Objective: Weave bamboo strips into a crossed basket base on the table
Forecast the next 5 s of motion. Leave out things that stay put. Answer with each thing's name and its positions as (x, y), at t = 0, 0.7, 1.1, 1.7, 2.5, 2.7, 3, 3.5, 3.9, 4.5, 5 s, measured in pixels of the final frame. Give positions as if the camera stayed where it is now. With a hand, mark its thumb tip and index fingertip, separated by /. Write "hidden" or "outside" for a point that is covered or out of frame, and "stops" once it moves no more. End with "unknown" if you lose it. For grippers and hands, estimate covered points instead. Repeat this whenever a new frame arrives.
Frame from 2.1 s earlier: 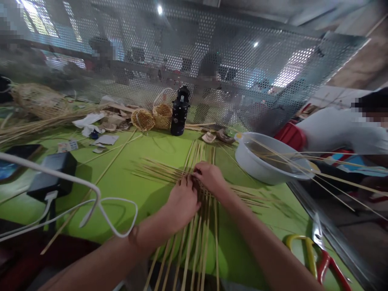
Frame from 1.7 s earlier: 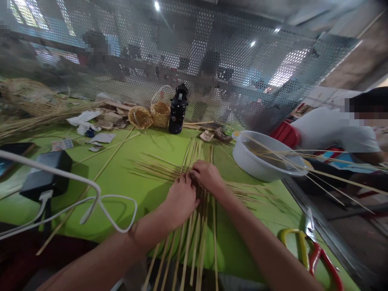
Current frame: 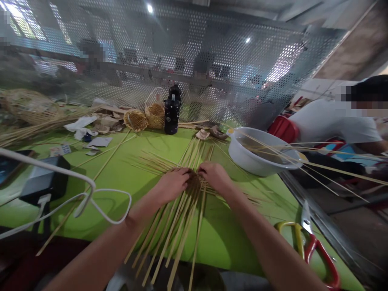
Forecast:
left hand: (187, 182)/(193, 177) (190, 183)/(194, 176) (190, 183)/(198, 181) (191, 185)/(198, 181) (195, 201)/(197, 191) (195, 202)/(196, 191) (195, 202)/(195, 191) (191, 200)/(199, 188) (192, 200)/(197, 191) (191, 199)/(200, 185) (195, 202)/(198, 188)
right hand: (201, 172)/(198, 173) (206, 170)/(205, 172) (206, 172)/(204, 175) (204, 174)/(203, 176) (198, 173)/(199, 177) (199, 172)/(199, 177) (199, 172)/(199, 176) (189, 171)/(190, 174) (188, 170)/(190, 174) (190, 171)/(188, 171) (195, 171)/(193, 172)

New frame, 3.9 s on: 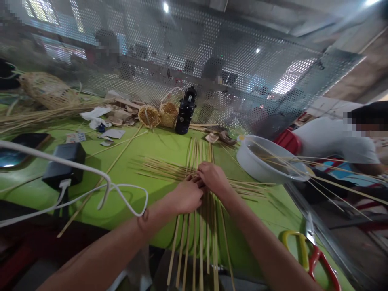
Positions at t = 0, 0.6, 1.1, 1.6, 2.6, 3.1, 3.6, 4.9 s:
right hand: (199, 170)/(200, 174) (200, 171)/(198, 171) (205, 171)/(203, 173) (205, 174)/(205, 176) (202, 171)/(200, 170) (195, 171)/(195, 174) (207, 173)/(205, 174) (209, 175)/(207, 177)

